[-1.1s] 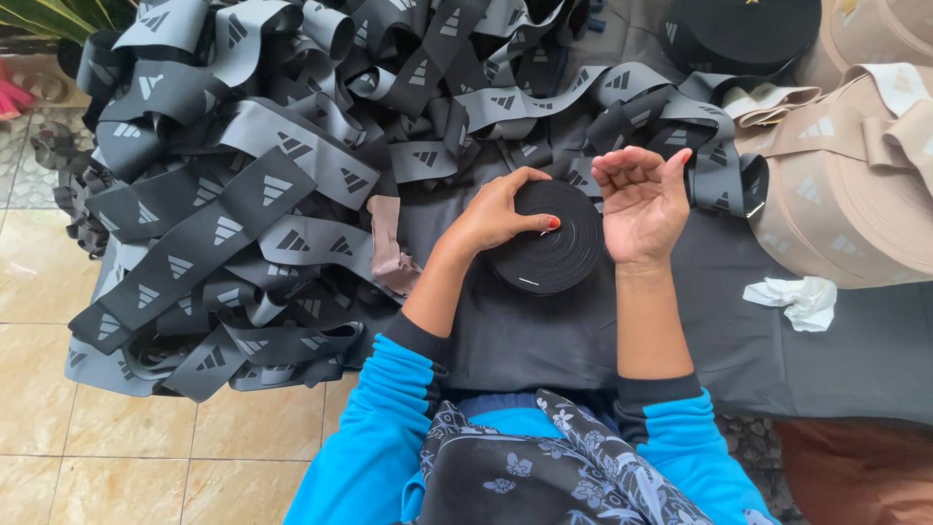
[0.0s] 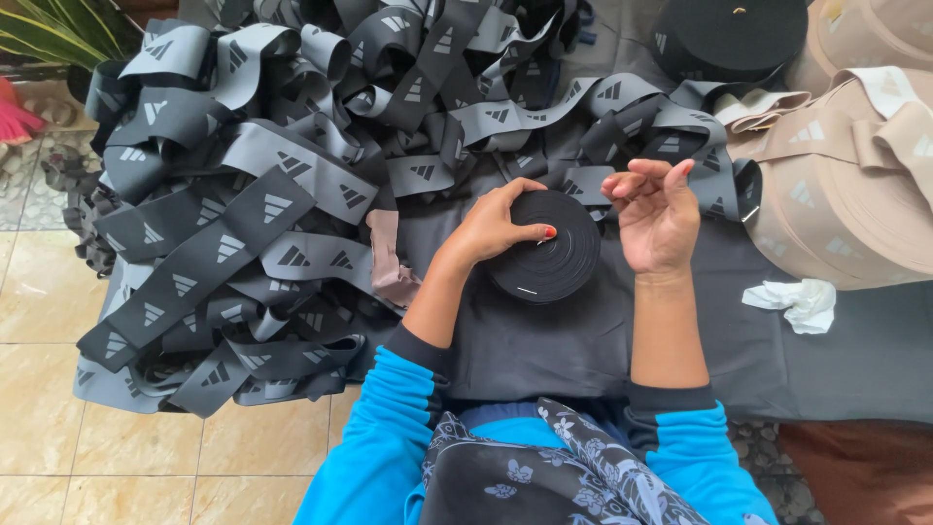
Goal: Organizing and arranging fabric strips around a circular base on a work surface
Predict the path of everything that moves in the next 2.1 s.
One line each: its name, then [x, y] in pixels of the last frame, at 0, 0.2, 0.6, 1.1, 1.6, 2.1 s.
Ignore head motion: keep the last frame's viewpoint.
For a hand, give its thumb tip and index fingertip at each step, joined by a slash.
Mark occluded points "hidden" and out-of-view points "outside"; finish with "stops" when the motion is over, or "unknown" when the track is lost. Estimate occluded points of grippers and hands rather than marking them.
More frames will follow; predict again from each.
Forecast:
right hand: [695, 163]/[639, 161] [684, 167]/[632, 168] [647, 181]/[620, 203] [581, 213]/[585, 194] [585, 214]/[592, 195] [586, 212]/[594, 194]

